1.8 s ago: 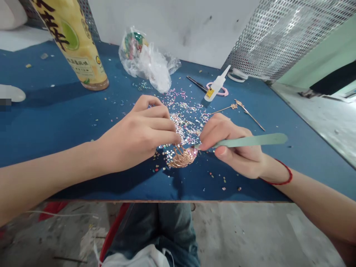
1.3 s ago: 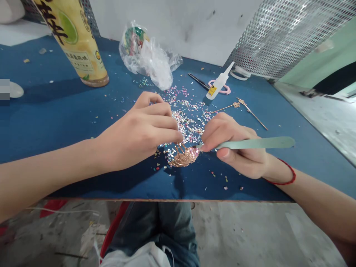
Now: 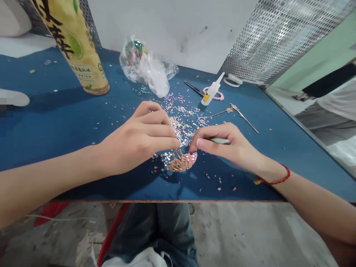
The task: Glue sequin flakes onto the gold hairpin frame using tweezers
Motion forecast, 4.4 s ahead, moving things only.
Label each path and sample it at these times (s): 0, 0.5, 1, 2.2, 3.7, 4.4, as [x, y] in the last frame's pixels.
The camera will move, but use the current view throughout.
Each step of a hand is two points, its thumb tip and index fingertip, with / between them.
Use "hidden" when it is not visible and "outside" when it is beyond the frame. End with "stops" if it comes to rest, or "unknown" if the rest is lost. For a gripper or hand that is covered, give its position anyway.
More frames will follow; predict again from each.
gold butterfly hairpin frame: [181, 162] [182, 175] [181, 178] [182, 174] stops
mint green tweezers: [217, 140] [215, 153] [210, 157] [211, 150] [210, 152] [204, 155]
left hand: [170, 138]/[176, 149] [177, 148]/[176, 161] [181, 153]/[173, 164] [175, 148]/[171, 159] [177, 148]/[172, 159] [179, 152]/[168, 163]
right hand: [192, 142]/[192, 153] [189, 178]/[190, 171] [190, 176]/[193, 181] [185, 163]/[189, 172] [186, 161]/[188, 170] [190, 168]/[189, 171]

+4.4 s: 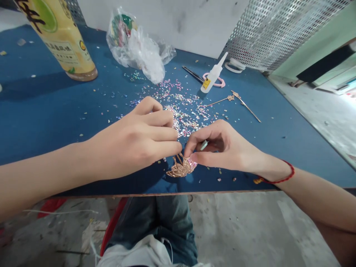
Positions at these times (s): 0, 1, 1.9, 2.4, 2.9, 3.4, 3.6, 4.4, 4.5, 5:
gold butterfly hairpin frame: [182, 167] [182, 165] [181, 164] [185, 157] [186, 134] [187, 134] [189, 133] [189, 137] stops
mint green tweezers: [204, 145] [204, 143] [207, 139] [214, 127] [226, 118] [227, 115] [225, 114] [226, 115] [226, 117] [230, 113]
left hand: [176, 142]/[164, 155] [176, 140]/[163, 153] [172, 137]/[167, 150] [161, 127]/[172, 145] [148, 115]/[171, 125] [147, 122]/[173, 129] [147, 121]/[174, 129] [153, 124]/[175, 133] [152, 124]/[174, 133] [146, 123]/[175, 132]
right hand: [188, 160]/[187, 163] [188, 159]/[188, 163] [187, 159]/[191, 162] [191, 143]/[191, 150] [194, 127]/[193, 131] [190, 127]/[193, 134] [195, 119]/[197, 134] [191, 126]/[196, 136] [192, 126]/[196, 136] [195, 129]/[196, 132]

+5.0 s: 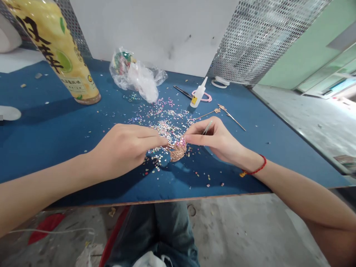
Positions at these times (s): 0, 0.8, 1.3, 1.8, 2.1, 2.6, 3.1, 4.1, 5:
gold butterfly hairpin frame: [177, 151] [177, 151] [173, 142] [168, 133] [167, 133] [168, 133] [169, 135] [170, 137] [172, 141]
mint green tweezers: [207, 128] [209, 131] [211, 115] [214, 118] [211, 128] [210, 132] [210, 132] [209, 133] [213, 129]
left hand: [142, 138]/[166, 144] [143, 138]/[164, 145] [144, 136]/[159, 141] [144, 129]/[155, 131] [144, 129]/[156, 131] [145, 128]/[157, 132] [145, 130]/[158, 132] [145, 132]/[157, 136] [143, 134]/[159, 139]
right hand: [182, 141]/[183, 143] [181, 143]/[183, 145] [226, 84]/[191, 123] [197, 134]/[194, 132] [201, 147]/[204, 142] [204, 149]/[206, 147] [202, 151]/[205, 149] [200, 152]/[203, 151] [183, 139]/[188, 143]

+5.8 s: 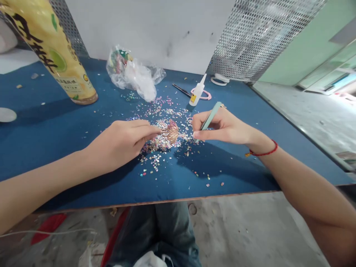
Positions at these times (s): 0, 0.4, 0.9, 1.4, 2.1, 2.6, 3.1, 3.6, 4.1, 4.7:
gold butterfly hairpin frame: [171, 133] [173, 132] [179, 137] [180, 138] [179, 139] [172, 130] [182, 164] [172, 180] [171, 184] [164, 183]
mint green tweezers: [210, 118] [217, 106] [227, 121] [225, 129] [227, 120] [208, 101] [215, 121] [215, 121] [215, 121] hidden
small glue bottle with yellow label: [197, 92] [197, 92] [197, 92] [197, 92] [197, 92] [197, 92] [197, 92] [198, 78] [219, 89] [195, 150]
left hand: [153, 133]/[161, 132] [151, 134]/[162, 133] [155, 139]/[164, 141] [152, 140]/[165, 142] [150, 139]/[166, 142] [149, 130]/[158, 132] [155, 152]/[166, 159] [150, 151]/[162, 168] [159, 157]/[165, 168] [165, 148]/[177, 143]
right hand: [191, 138]/[204, 139] [193, 114]/[201, 123] [195, 122]/[200, 135] [190, 127]/[196, 139] [196, 119]/[200, 129] [198, 107]/[215, 118] [201, 100]/[204, 98] [195, 74]/[193, 86] [223, 85]/[202, 92] [199, 167]/[176, 152]

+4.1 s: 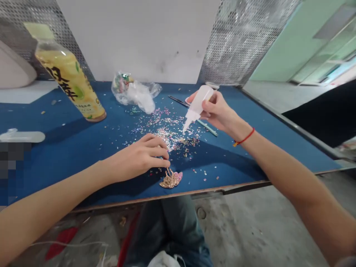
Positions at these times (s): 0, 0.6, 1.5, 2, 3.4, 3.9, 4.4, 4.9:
small glue bottle with yellow label: [197, 106] [185, 151] [178, 147] [167, 137] [159, 130] [159, 131] [159, 129] [162, 130]
left hand: [160, 160]/[166, 169] [164, 151]/[173, 147] [173, 161]/[174, 158] [171, 151]/[176, 150] [169, 147]/[167, 136] [167, 151]/[160, 141] [168, 148]/[161, 142] [162, 140]/[167, 145]
right hand: [199, 104]/[188, 106] [187, 161]/[172, 154] [173, 155]/[167, 144] [179, 129]/[170, 114] [176, 143]/[170, 108] [172, 147]/[166, 111] [174, 148]/[168, 108] [173, 145]/[171, 104]

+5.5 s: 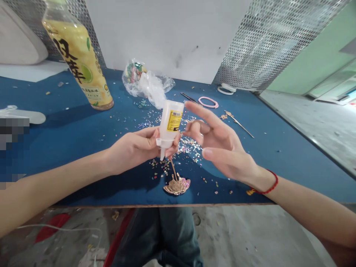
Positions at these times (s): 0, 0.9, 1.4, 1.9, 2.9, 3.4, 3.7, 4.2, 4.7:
small glue bottle with yellow label: [170, 125] [171, 126] [188, 137] [199, 147] [200, 155] [201, 154] [202, 155] [198, 140] [207, 150]
left hand: [171, 143]/[177, 145] [175, 134]/[184, 143] [186, 147]/[192, 160] [179, 138]/[192, 126] [213, 172]/[198, 157] [210, 168]/[201, 165] [211, 167]/[202, 165] [198, 150]/[211, 127] [213, 175]/[207, 132]
right hand: [195, 152]/[188, 105] [193, 141]/[182, 113] [197, 142]/[174, 123] [193, 168]/[189, 147] [189, 168]/[189, 164] [188, 163]/[191, 162] [188, 163]/[190, 163] [210, 154]/[188, 140] [200, 178]/[194, 157]

